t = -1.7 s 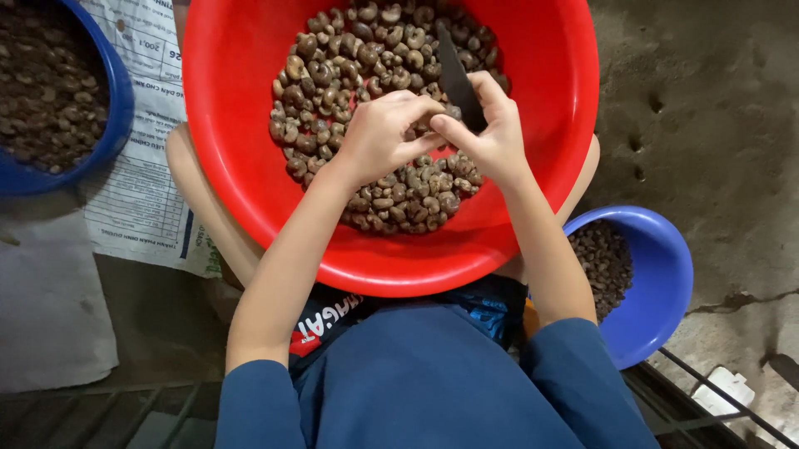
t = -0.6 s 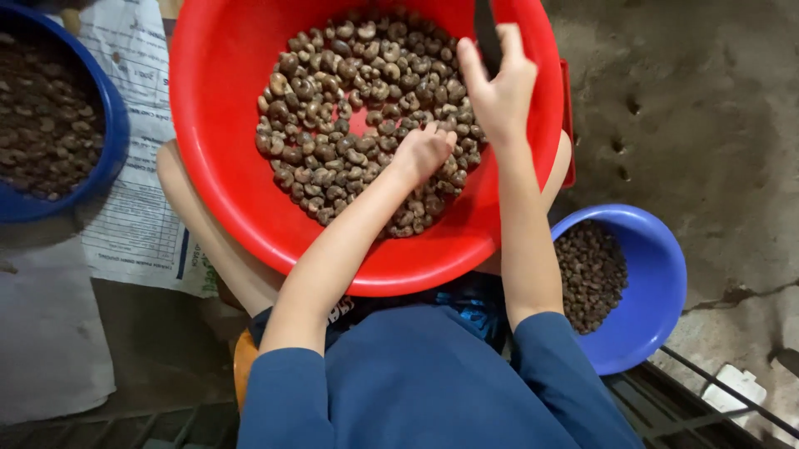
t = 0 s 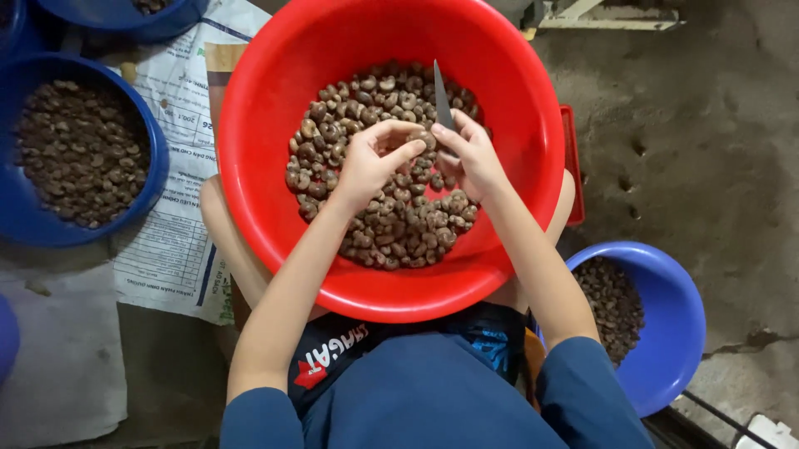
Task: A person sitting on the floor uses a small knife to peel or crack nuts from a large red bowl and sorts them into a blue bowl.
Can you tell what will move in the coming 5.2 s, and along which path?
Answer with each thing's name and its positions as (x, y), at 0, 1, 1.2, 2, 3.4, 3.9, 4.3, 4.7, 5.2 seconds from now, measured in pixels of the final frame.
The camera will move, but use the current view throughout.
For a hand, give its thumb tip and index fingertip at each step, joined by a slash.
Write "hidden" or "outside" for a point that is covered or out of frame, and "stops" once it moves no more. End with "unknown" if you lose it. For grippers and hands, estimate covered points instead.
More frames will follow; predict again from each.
small dark knife: (443, 106) (438, 110) (435, 113) (437, 118) (427, 128) (438, 114) (425, 124) (431, 123) (504, 106)
brown cashew nut: (423, 140) (418, 132) (414, 129) (405, 128) (399, 125) (420, 138) (402, 126) (410, 133) hidden
left hand: (424, 146)/(422, 129) (411, 138)/(408, 128) (409, 136)/(407, 120) (406, 142)/(399, 126) (401, 136)/(394, 115) (428, 149)/(427, 133) (405, 136)/(409, 135) (413, 144)/(415, 134) (432, 158)/(422, 128)
right hand: (435, 127)/(435, 125) (419, 131)/(430, 118) (425, 126)/(428, 124) (439, 130)/(435, 133) (437, 136)/(443, 140) (440, 133)/(433, 130) (437, 137)/(433, 136) (442, 136)/(438, 128) (481, 132)/(489, 124)

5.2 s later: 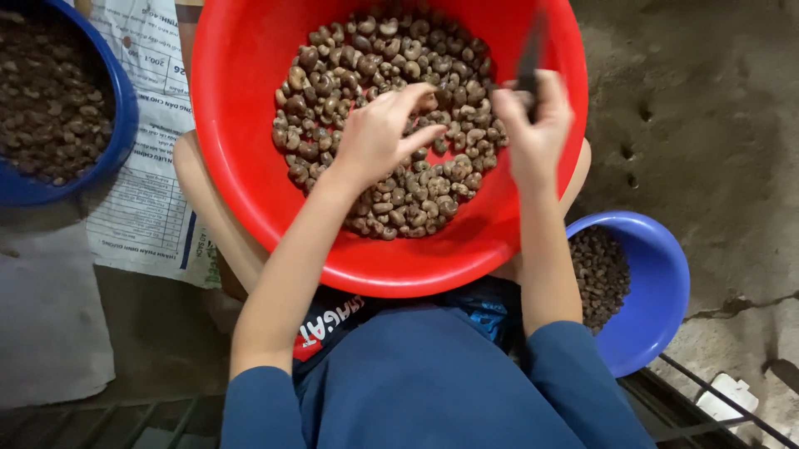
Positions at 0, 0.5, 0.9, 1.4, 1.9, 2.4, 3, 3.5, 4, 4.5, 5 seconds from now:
small dark knife: (529, 65) (637, 98) (563, 31) (522, 33) (501, 43) (494, 45) (430, 58) (421, 67) (425, 70) (443, 52) (448, 56)
brown cashew nut: hidden hidden hidden hidden hidden hidden (382, 46) (394, 57) (392, 58) (420, 83) (412, 67)
left hand: (440, 122)/(430, 85) (466, 87)/(452, 48) (462, 197)/(468, 178) (367, 165)/(371, 156) (424, 171)/(443, 150) (441, 150)/(434, 151) (380, 60)/(374, 51) (385, 65)/(385, 60) (379, 62)/(384, 61) (416, 92)/(416, 76) (408, 80)/(408, 57)
right hand: (500, 95)/(509, 86) (608, 98)/(623, 104) (538, 46)/(548, 41) (508, 43)/(516, 48) (489, 56)/(505, 50) (487, 60)/(500, 56) (445, 82)/(447, 77) (440, 83)/(441, 68) (445, 78)/(445, 66) (431, 80)/(435, 75) (449, 74)/(449, 72)

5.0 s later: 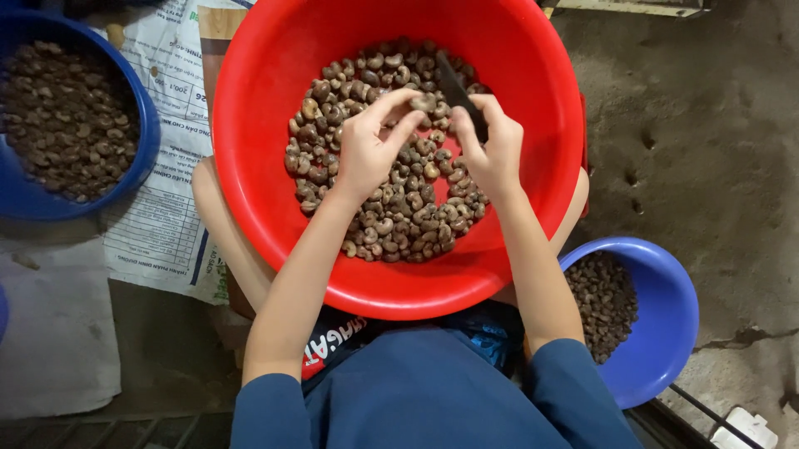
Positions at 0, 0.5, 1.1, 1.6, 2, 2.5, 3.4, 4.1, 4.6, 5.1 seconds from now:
small dark knife: (457, 92) (433, 107) (459, 86) (647, 129) (489, 102) (438, 108) (466, 95) (432, 108) (437, 108) (458, 95)
brown cashew nut: (423, 102) (404, 98) (446, 123) hidden hidden hidden hidden hidden hidden hidden
brown cashew nut: hidden hidden hidden hidden (408, 116) (411, 105) (430, 111) (404, 96) (408, 99) (441, 125)
left hand: (420, 113)/(420, 93) (403, 112)/(400, 88) (435, 134)/(444, 115) (390, 159)/(390, 155) (416, 128)/(408, 107) (412, 121)/(403, 103) (426, 125)/(424, 108) (405, 105)/(404, 91) (411, 113)/(407, 89) (441, 137)/(443, 113)
right hand: (457, 108)/(458, 107) (458, 116)/(459, 119) (461, 110)/(455, 107) (606, 128)/(625, 135) (489, 122)/(497, 112) (445, 123)/(449, 120) (460, 111)/(458, 108) (446, 123)/(448, 118) (454, 122)/(456, 117) (456, 124)/(448, 108)

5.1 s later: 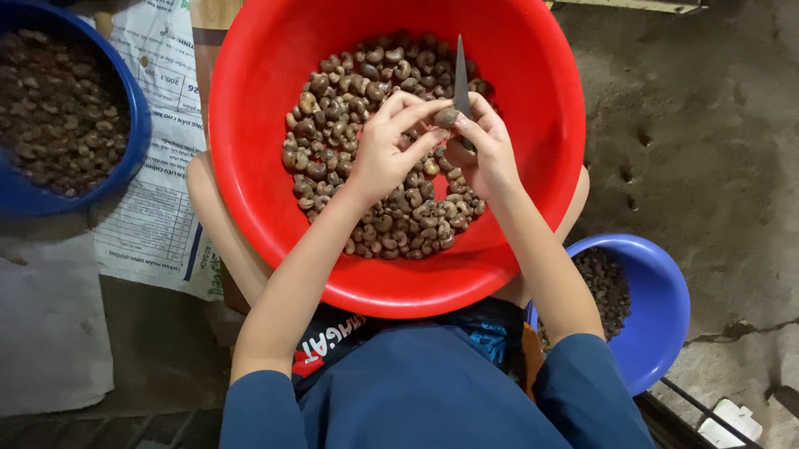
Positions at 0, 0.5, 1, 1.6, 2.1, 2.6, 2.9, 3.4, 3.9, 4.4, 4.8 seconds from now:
small dark knife: (462, 87) (455, 90) (453, 95) (674, 126) (604, 86) (499, 71) (488, 74) (462, 74) (425, 94) (433, 88) (458, 72)
brown cashew nut: (444, 117) (425, 102) (435, 111) hidden hidden hidden hidden hidden hidden hidden hidden
brown cashew nut: hidden hidden hidden hidden hidden hidden hidden hidden (409, 83) (407, 75) (443, 105)
left hand: (444, 130)/(447, 105) (430, 117)/(424, 102) (432, 124)/(425, 103) (434, 197)/(435, 177) (435, 244)/(444, 224) (359, 170)/(362, 157) (404, 200)/(407, 194) (428, 146)/(430, 133) (403, 92)/(403, 81) (400, 89)/(398, 80) (431, 121)/(436, 106)
right hand: (459, 117)/(451, 101) (462, 109)/(467, 102) (462, 113)/(463, 108) (635, 120)/(656, 138) (586, 97)/(590, 102) (490, 80)/(504, 73) (484, 82)/(494, 82) (474, 94)/(472, 95) (444, 109)/(448, 96) (453, 106)/(457, 95) (457, 98)/(451, 93)

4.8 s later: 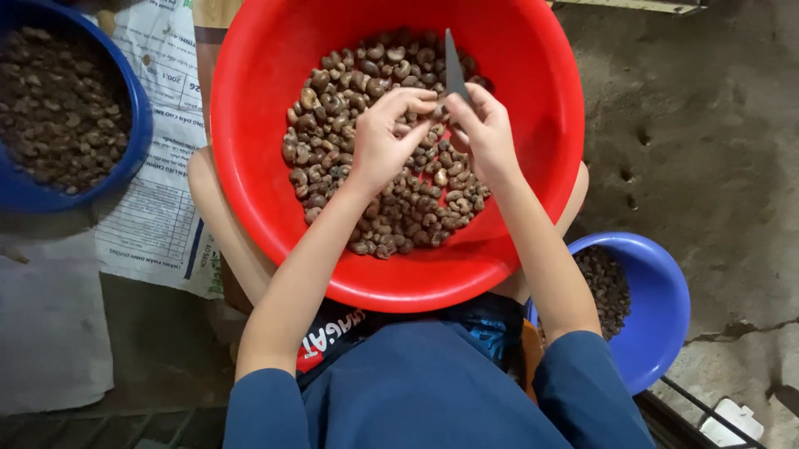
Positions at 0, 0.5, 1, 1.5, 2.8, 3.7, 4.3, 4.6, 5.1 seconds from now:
small dark knife: (454, 75) (437, 94) (433, 95) (454, 87) (610, 103) (672, 153) (483, 127) (461, 77) (444, 100)
brown cashew nut: (439, 107) (404, 85) (401, 84) (432, 114) hidden hidden hidden hidden hidden
left hand: (428, 124)/(433, 109) (404, 99)/(402, 78) (403, 99)/(395, 72) (438, 130)/(435, 110) (449, 161)/(442, 120) (370, 138)/(368, 128) (439, 118)/(438, 120) (400, 113)/(400, 120) (364, 130)/(360, 126)
right hand: (453, 101)/(448, 95) (448, 113)/(449, 101) (446, 114)/(448, 105) (443, 115)/(445, 103) (561, 133)/(575, 128) (647, 154)/(647, 161) (460, 148)/(475, 132) (451, 102)/(459, 96) (440, 119)/(455, 109)

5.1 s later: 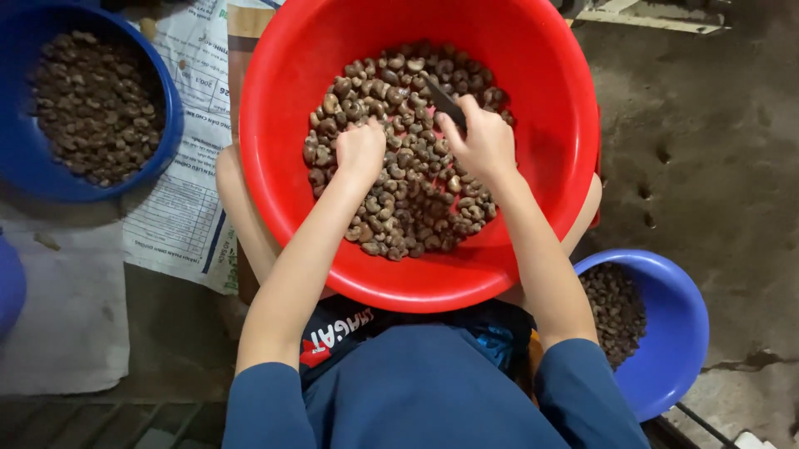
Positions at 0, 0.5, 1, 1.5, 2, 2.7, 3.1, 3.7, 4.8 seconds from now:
small dark knife: (446, 104) (436, 88) (437, 87) (456, 77) (459, 80) (454, 93) (463, 84) (464, 83) (454, 84)
brown cashew nut: hidden (406, 71) (412, 77) (421, 82) (433, 92) (428, 93) (437, 111) (434, 100) (432, 104)
left hand: (373, 134)/(369, 131) (404, 79)/(400, 62) (408, 85)/(406, 71) (417, 93)/(415, 75) (432, 102)/(442, 91) (424, 106)/(427, 91) (438, 127)/(437, 100) (432, 111)/(435, 91) (434, 111)/(435, 93)
right hand: (441, 121)/(456, 112) (448, 109)/(450, 106) (450, 106)/(454, 103) (460, 97)/(457, 96) (445, 103)/(450, 94) (466, 107)/(468, 102) (440, 110)/(448, 108) (454, 105)/(456, 92) (445, 107)/(445, 98)

